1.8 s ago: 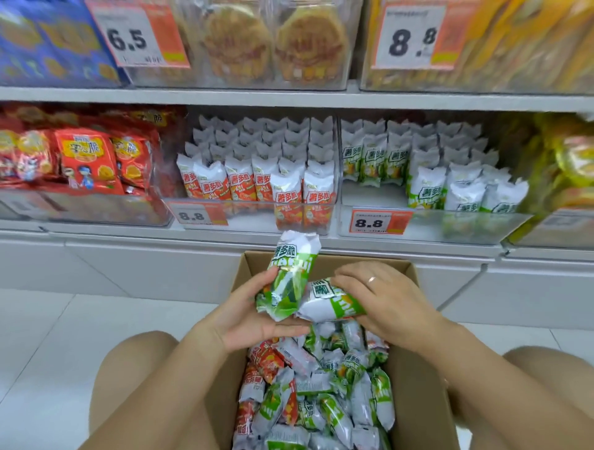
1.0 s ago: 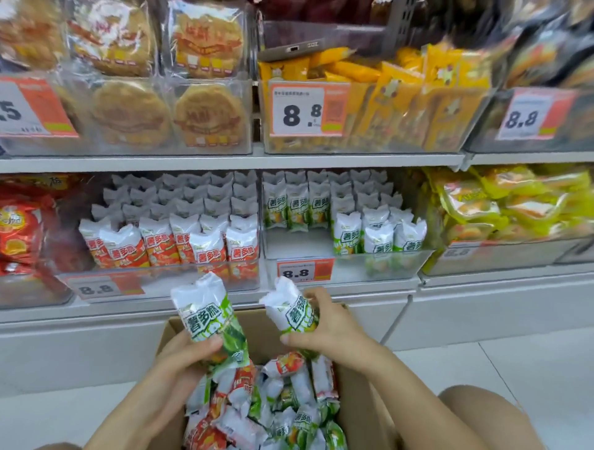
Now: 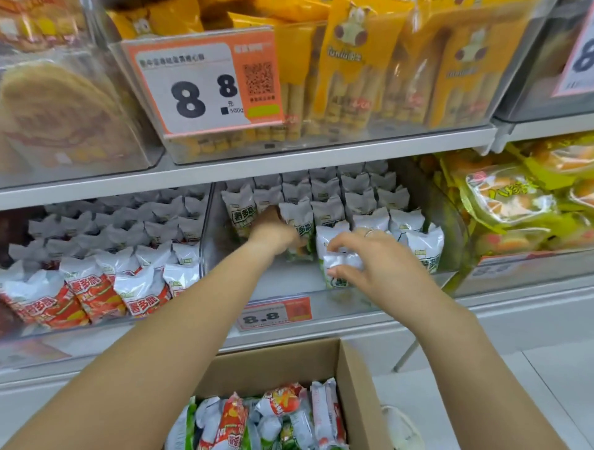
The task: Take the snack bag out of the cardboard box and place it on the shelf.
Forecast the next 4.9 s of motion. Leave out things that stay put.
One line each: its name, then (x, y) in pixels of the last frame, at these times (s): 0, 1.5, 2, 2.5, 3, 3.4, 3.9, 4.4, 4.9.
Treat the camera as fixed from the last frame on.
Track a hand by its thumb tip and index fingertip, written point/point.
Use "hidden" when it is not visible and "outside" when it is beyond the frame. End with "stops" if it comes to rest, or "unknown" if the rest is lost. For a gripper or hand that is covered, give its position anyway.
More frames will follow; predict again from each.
green and white snack bag: outside outside outside outside outside outside (200, 353) (277, 221) (299, 245)
green and white snack bag: hidden outside outside outside outside outside (285, 334) (299, 257) (303, 278)
left hand: (303, 244)/(292, 223) (236, 371)/(250, 365) outside outside outside outside/(195, 437) (233, 339)/(211, 333) (285, 240)/(273, 215) (290, 226)/(298, 242)
right hand: (325, 259)/(323, 239) (255, 396)/(259, 385) outside outside outside outside (253, 357)/(282, 295) (284, 277)/(299, 231) (310, 267)/(309, 252)

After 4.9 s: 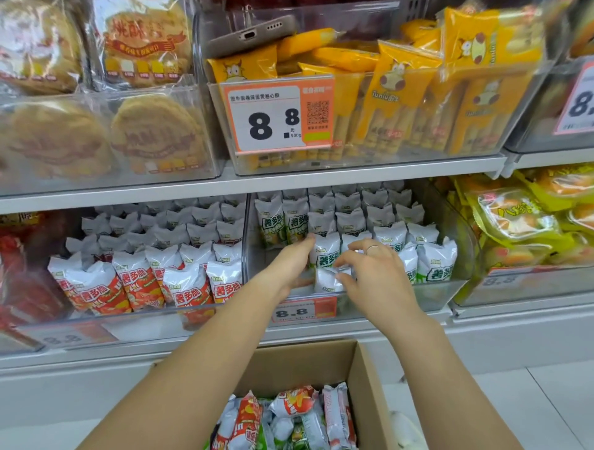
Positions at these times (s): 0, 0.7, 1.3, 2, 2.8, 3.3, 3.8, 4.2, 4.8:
red and white snack bag: outside outside outside outside outside (227, 448) outside outside (111, 418)
red and white snack bag: (246, 422) (246, 422) (246, 422) (246, 422) (249, 424) (263, 423) outside outside (259, 360)
left hand: (317, 234)/(322, 248) (331, 255)/(325, 251) (294, 273)/(302, 266) outside outside (227, 423)/(233, 419) outside outside (55, 449)/(49, 425)
right hand: (337, 270)/(335, 257) (346, 261)/(352, 244) (335, 277)/(331, 267) outside (234, 448)/(259, 413) (265, 415)/(258, 403) outside outside outside/(247, 375)

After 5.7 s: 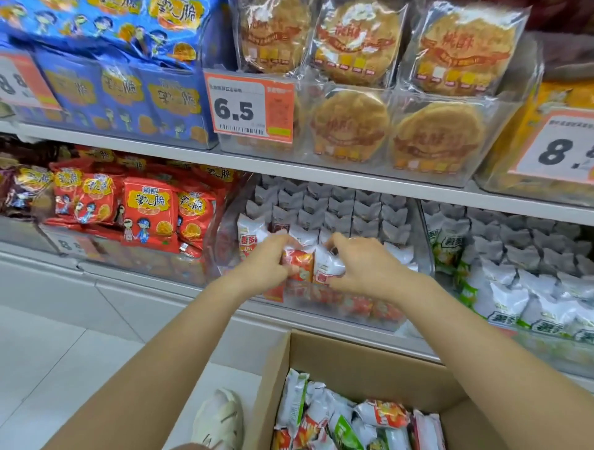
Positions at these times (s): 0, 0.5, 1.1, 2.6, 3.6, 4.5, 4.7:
red and white snack bag: (327, 271) (325, 273) (324, 275) (333, 294) stops
red and white snack bag: hidden hidden hidden outside outside (223, 229) (239, 241)
red and white snack bag: hidden hidden hidden outside outside (276, 236) (269, 246)
left hand: (298, 265)/(300, 245) (261, 255)/(267, 221) (269, 246)/(285, 221) outside outside/(317, 445) (234, 223)/(224, 208) (241, 246)/(236, 225)
right hand: (327, 276)/(330, 248) (331, 272)/(335, 254) (331, 271)/(334, 258) outside outside (261, 243)/(279, 213) (257, 251)/(267, 223)

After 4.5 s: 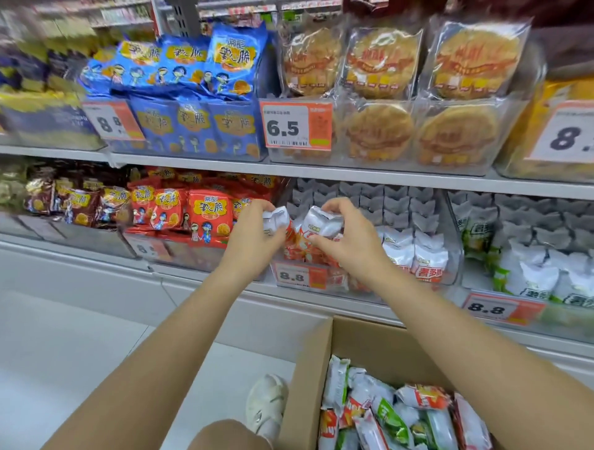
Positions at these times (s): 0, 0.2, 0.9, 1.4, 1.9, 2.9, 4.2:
red and white snack bag: (277, 225) (285, 237) (288, 249) stops
red and white snack bag: (318, 230) (310, 240) (311, 253) stops
green and white snack bag: outside outside outside outside outside outside (541, 295)
green and white snack bag: outside outside outside outside outside (455, 442) outside
left hand: (285, 220)/(275, 209) (288, 241)/(282, 223) (293, 255)/(293, 236) (354, 438)/(351, 436) outside outside (553, 281)/(490, 255)
right hand: (309, 235)/(321, 210) (303, 243)/(309, 219) (309, 264)/(311, 237) outside/(428, 443) outside (450, 441)/(450, 441) outside/(578, 264)

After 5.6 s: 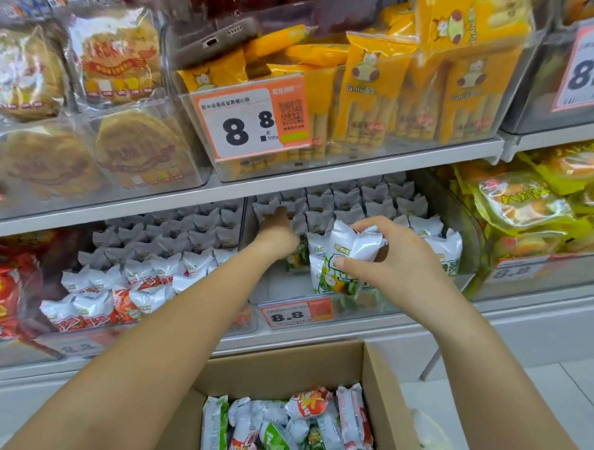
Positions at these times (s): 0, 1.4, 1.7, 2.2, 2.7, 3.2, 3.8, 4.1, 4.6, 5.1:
green and white snack bag: (295, 243) hidden (276, 256) (274, 247) (272, 239) stops
green and white snack bag: (348, 257) (300, 245) (300, 244) (302, 239) (300, 234) stops
green and white snack bag: (275, 437) (275, 437) (275, 437) (275, 437) (275, 437) (275, 437) (271, 432) (285, 433) (251, 406) (237, 386)
green and white snack bag: outside outside outside outside outside outside outside outside (295, 416) (299, 359)
left hand: (292, 235)/(287, 213) (280, 250)/(289, 214) (285, 246)/(286, 209) (298, 245)/(293, 206) (240, 327)/(249, 318) outside outside/(288, 426) (292, 433)/(281, 415) (216, 370)/(256, 370) (223, 359)/(257, 343)
right hand: (332, 258)/(347, 231) (323, 278)/(328, 249) (326, 278)/(332, 247) (327, 286)/(331, 260) (287, 333)/(288, 325) outside outside outside/(311, 445) (292, 381)/(279, 395) (259, 318)/(276, 297)

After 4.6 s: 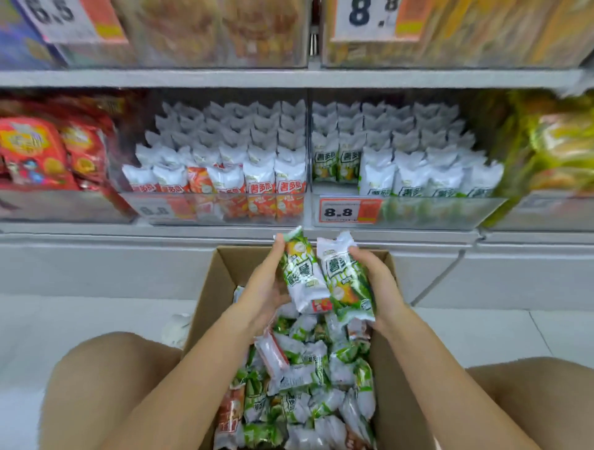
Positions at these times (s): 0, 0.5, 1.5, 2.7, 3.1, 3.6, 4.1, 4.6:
green and white snack bag: (376, 184) (376, 184) (376, 184) (376, 184) (376, 184) (380, 184) stops
green and white snack bag: (304, 271) (317, 238) (325, 136) hidden hidden (323, 170) stops
green and white snack bag: (345, 276) (370, 224) (369, 132) (347, 172) (354, 174) (350, 170) stops
left hand: (287, 236)/(308, 249) (321, 208)/(333, 213) (331, 147)/(324, 106) (344, 174)/(346, 144) (349, 173)/(354, 140) (379, 175)/(363, 182) (392, 180)/(370, 209) (317, 229)/(320, 234)
right hand: (346, 253)/(334, 261) (355, 180)/(349, 183) (363, 128)/(382, 112) (363, 172)/(357, 154) (394, 174)/(404, 152) (412, 181)/(411, 163) (416, 182)/(422, 156) (354, 258)/(351, 245)

